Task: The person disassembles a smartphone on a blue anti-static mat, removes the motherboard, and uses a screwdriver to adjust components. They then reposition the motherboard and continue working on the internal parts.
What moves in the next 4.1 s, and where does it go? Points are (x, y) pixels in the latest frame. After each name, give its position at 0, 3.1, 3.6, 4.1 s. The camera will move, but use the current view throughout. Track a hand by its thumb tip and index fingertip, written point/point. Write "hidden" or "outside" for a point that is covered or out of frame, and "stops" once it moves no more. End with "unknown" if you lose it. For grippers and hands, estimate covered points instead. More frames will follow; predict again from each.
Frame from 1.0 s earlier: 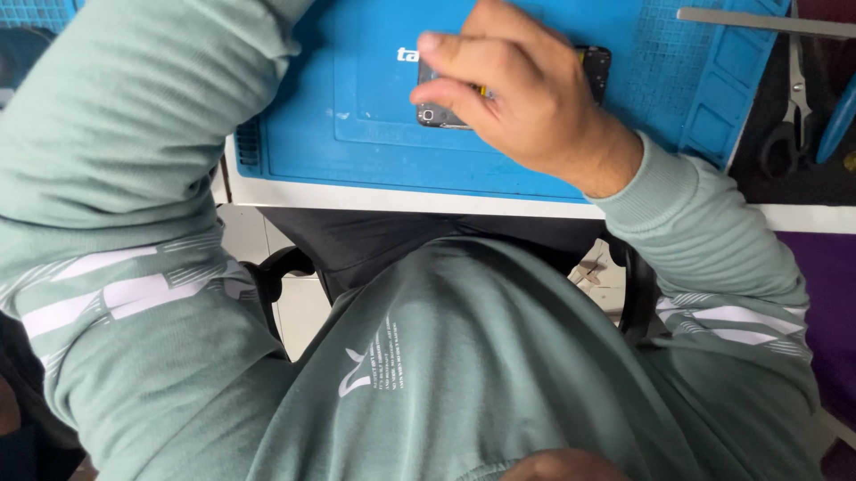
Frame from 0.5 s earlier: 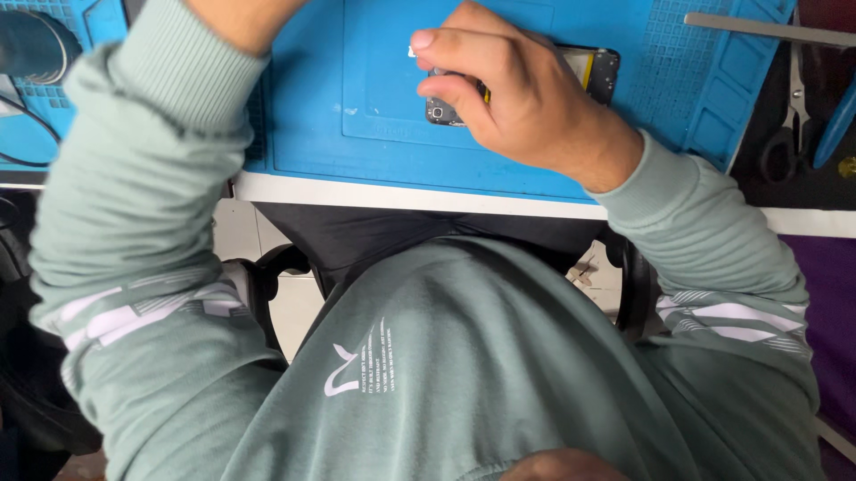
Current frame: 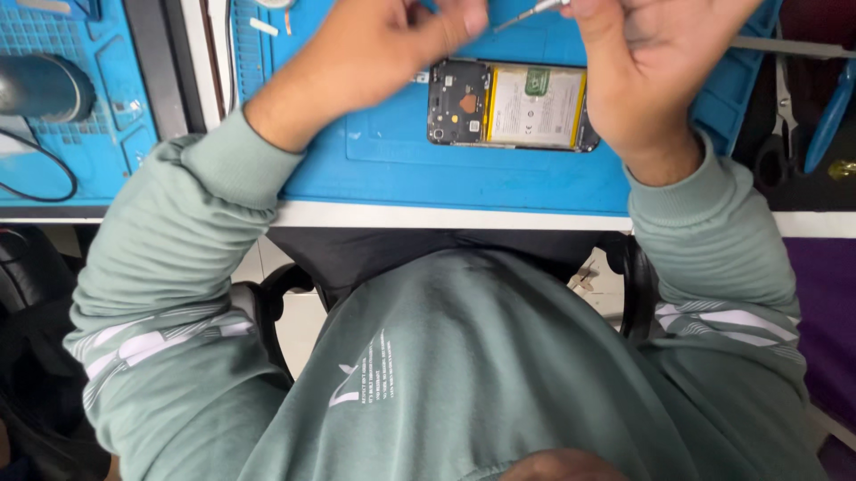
small precision screwdriver with red cap: (546, 7) (439, 180) (447, 156) (443, 173)
left hand: (476, 20)/(472, 18) outside outside unknown
right hand: outside (423, 200)/(411, 203) (430, 179)/(421, 167) (440, 193)/(426, 181)

